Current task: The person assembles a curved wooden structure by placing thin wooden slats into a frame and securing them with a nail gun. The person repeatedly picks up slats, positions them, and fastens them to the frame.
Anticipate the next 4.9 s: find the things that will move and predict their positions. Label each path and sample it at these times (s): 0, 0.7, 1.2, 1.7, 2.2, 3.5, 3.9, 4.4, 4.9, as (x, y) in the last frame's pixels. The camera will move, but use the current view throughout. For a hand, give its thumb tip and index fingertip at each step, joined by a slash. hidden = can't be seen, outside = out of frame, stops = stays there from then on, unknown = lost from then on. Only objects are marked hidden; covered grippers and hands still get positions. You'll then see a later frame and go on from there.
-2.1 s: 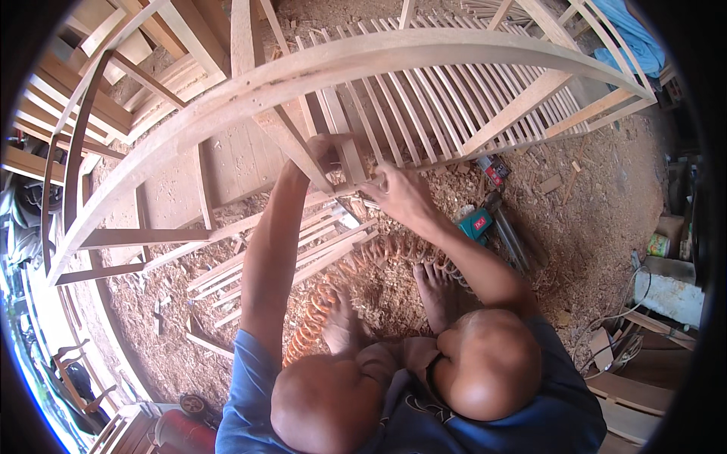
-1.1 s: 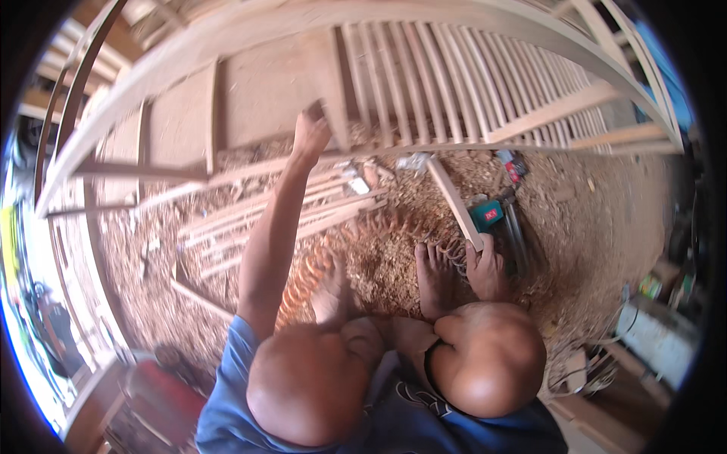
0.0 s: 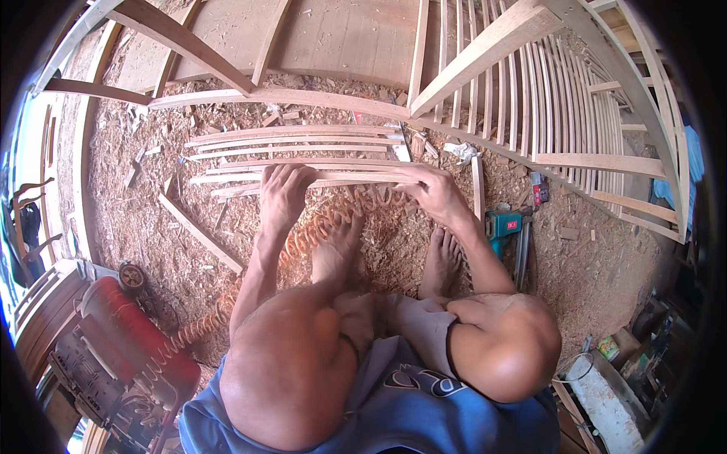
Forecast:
long thin wooden slat: (318, 176) (438, 184) (440, 185) (427, 186) (430, 186) (468, 74) (459, 69) (431, 47) (430, 65)
left hand: (314, 183)/(306, 169) (310, 166)/(307, 154) (292, 150)/(305, 143) (288, 138)/(301, 140) (291, 138)/(304, 142) (382, 38)/(382, 45) (421, 52)/(415, 62) (430, 53)/(418, 64) (425, 55)/(411, 70)
right hand: (401, 185)/(396, 170) (559, 206)/(544, 206) (556, 206)/(541, 219) (540, 213)/(528, 226) (536, 216)/(522, 226) (469, 172)/(460, 170) (451, 145)/(442, 146) (423, 110)/(423, 101) (470, 208)/(474, 192)

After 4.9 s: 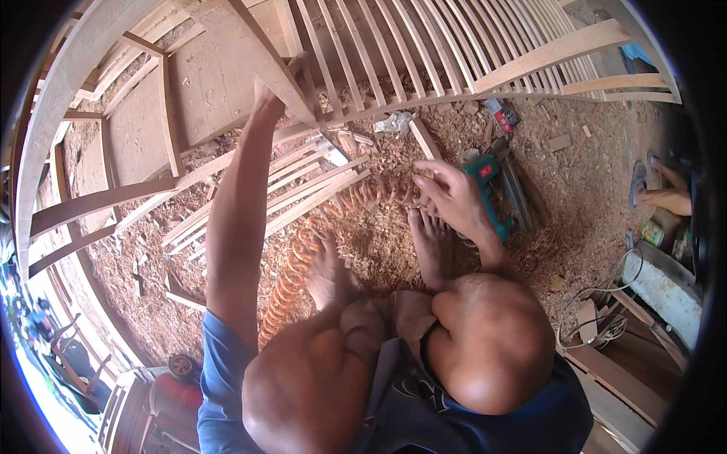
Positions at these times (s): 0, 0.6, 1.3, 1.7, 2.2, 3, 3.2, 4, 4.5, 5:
long thin wooden slat: (318, 57) (321, 63) (336, 92) (336, 96) (327, 79) (314, 51) (310, 45) (295, 44) (308, 26) (304, 21)
teal pneumatic nail gun: (483, 176) (475, 183) (498, 123) (436, 108) (400, 86) (396, 86) (421, 92) (452, 9) outside outside
orange coiled air hose: (346, 200) (346, 200) (348, 204) (345, 203) (341, 206) (345, 205) (351, 202) (364, 193) (366, 183) (385, 201)
left hand: (304, 53)/(302, 73) (303, 50)/(297, 61) (305, 48)/(303, 58) (305, 46)/(305, 58) (308, 44)/(305, 55) (307, 45)/(303, 56) (311, 47)/(304, 55) (318, 40)/(296, 40) (302, 27)/(279, 20) (301, 31)/(285, 25)
right hand: (427, 179)/(426, 159) (442, 332)/(455, 316) (480, 180)/(485, 181) (410, 166)/(419, 178) (373, 143)/(386, 157) (373, 145)/(380, 149) (396, 144)/(402, 152) (428, 35)/(426, 38) outside outside

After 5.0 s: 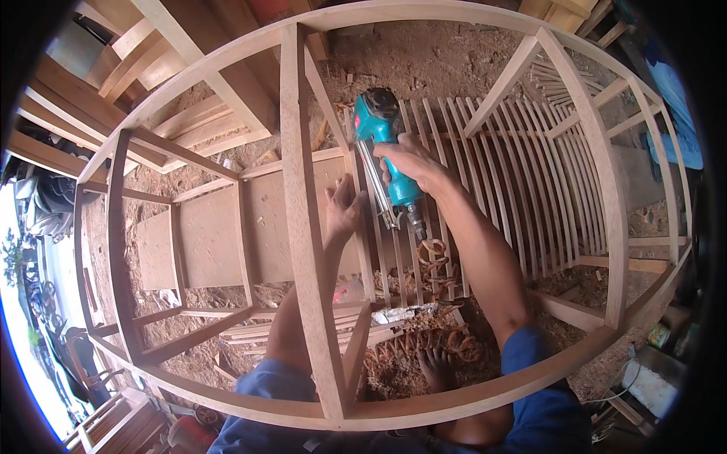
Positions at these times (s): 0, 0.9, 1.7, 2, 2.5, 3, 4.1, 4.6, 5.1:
short wooden spacer block: (459, 320) (459, 320) (459, 320) (459, 320) (459, 320) (462, 301) (411, 149) (450, 323) (424, 332)
teal pneumatic nail gun: (378, 128) (377, 124) (516, 342) (528, 359) (532, 334) (533, 328) (561, 317) (610, 349) (612, 320)
orange coiled air hose: (411, 343) (405, 343) (354, 375) (409, 353) (440, 356) (385, 340) (432, 350) (388, 377) (344, 400)
left hand: (366, 196)/(351, 178) (366, 193)/(347, 176) (347, 191)/(342, 177) (298, 260)/(298, 247) (445, 329)/(437, 330) (471, 311)/(458, 312) (430, 172)/(424, 165) (434, 334)/(435, 326) (445, 365)/(448, 356)
right hand: (373, 150)/(377, 159) (376, 150)/(384, 159) (508, 365)/(520, 348) (473, 413)/(482, 404) (528, 358)/(533, 355) (530, 351)/(538, 345) (557, 345)/(559, 333) (602, 365)/(594, 367) (604, 331)/(600, 329)

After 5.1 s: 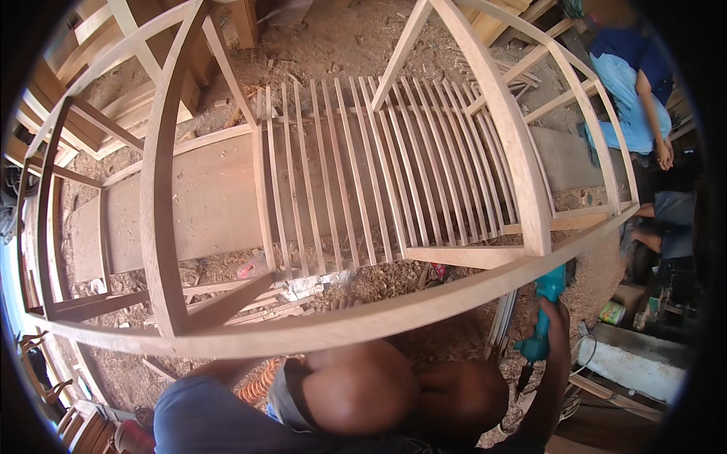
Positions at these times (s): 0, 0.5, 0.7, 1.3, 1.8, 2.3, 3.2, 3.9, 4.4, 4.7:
short wooden spacer block: (335, 308) (307, 318) (295, 322) (362, 241) (370, 181) (369, 138) (360, 144) (363, 121) (366, 117) (365, 114)
teal pneumatic nail gun: (551, 286) (494, 170) (465, 159) (436, 132) (440, 133) (451, 135) (456, 145) (408, 94) (396, 81) (376, 83)
orange coiled air hose: (259, 384) (235, 407) hidden hidden hidden (275, 304) (283, 300) (271, 301) (270, 307) (264, 334)
left hand: (364, 345)/(368, 336) (317, 357)/(323, 350) (295, 345)/(299, 339) (378, 231)/(365, 240) (387, 177)/(365, 183) (376, 130)/(360, 130) (370, 129)/(347, 129) (373, 136)/(370, 130) stops
right hand: (543, 298)/(539, 297) (490, 199)/(493, 205) (465, 185)/(471, 191) (442, 159)/(444, 160) (451, 162)/(454, 165) (468, 168)/(468, 167) (471, 182)/(467, 178) (417, 129)/(422, 127) (403, 111)/(410, 117) (384, 107)/(395, 116)

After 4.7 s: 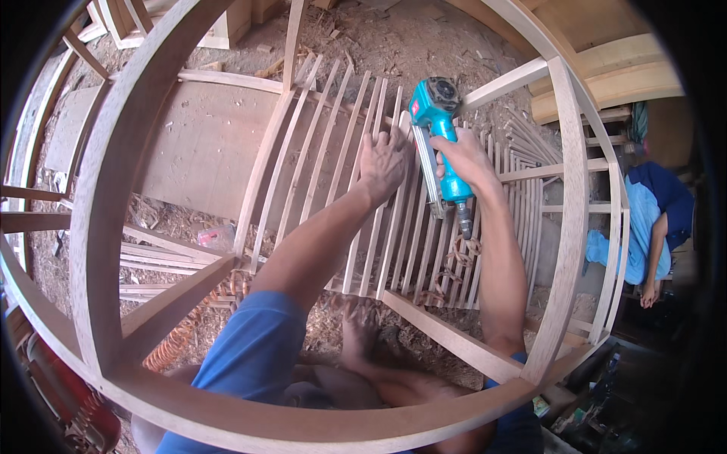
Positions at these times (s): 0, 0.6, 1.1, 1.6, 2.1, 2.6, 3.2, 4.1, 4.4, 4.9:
short wooden spacer block: (403, 132) (404, 132) (404, 131) (393, 157) (389, 154) (395, 146) (396, 141) (385, 146) (394, 152) (454, 149)
teal pneumatic nail gun: (437, 110) (427, 107) (433, 108) (497, 213) (497, 198) (448, 120) (426, 104) (477, 218) (477, 216) (472, 222)
orange coiled air hose: (204, 318) hidden hidden (226, 295) (260, 313) (231, 295) (209, 313) hidden hidden (227, 293)
left hand: (401, 160)/(403, 146) (402, 158)/(402, 141) (404, 158)/(401, 142) (396, 148)/(387, 133) (395, 148)/(382, 140) (400, 152)/(385, 140) (395, 156)/(385, 144) (405, 112)/(395, 112) (420, 116)/(408, 111) (463, 118)/(462, 105)
right hand: (433, 139)/(438, 153) (428, 138)/(436, 155) (432, 142)/(436, 154) (478, 245)/(481, 242) (498, 244)/(497, 239) (446, 158)/(449, 165) (426, 132)/(431, 147) (478, 264)/(479, 264) (479, 261)/(482, 260) (460, 259)/(464, 247)

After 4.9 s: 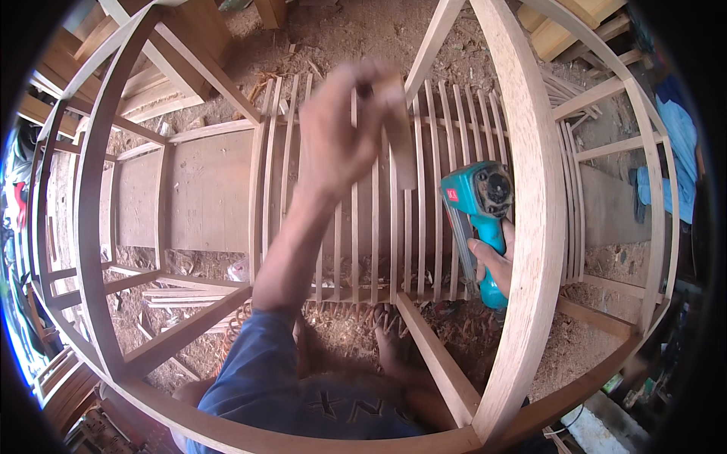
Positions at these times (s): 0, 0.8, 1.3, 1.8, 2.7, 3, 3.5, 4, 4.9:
short wooden spacer block: (400, 134) (364, 139) (367, 128) (369, 135) (368, 139) (368, 130) (368, 136) (349, 94) (350, 104)
teal pneumatic nail gun: (480, 200) (471, 204) (476, 177) (382, 83) (370, 84) (391, 93) (472, 207) (466, 196) (463, 209)
left hand: (396, 94)/(391, 80) (366, 90)/(358, 79) (363, 157)/(363, 144) (363, 163)/(366, 149) (367, 164)/(369, 155) (366, 160)/(367, 153) (376, 90)/(367, 89) (355, 26)/(339, 27) (351, 50)/(344, 52)
right hand: (472, 247)/(479, 230) (467, 247)/(475, 239) (471, 226)/(476, 212) (393, 124)/(405, 135) (381, 118)/(389, 125) (401, 135)/(413, 146) (464, 253)/(472, 240) (463, 246)/(470, 231) (464, 253)/(469, 231)

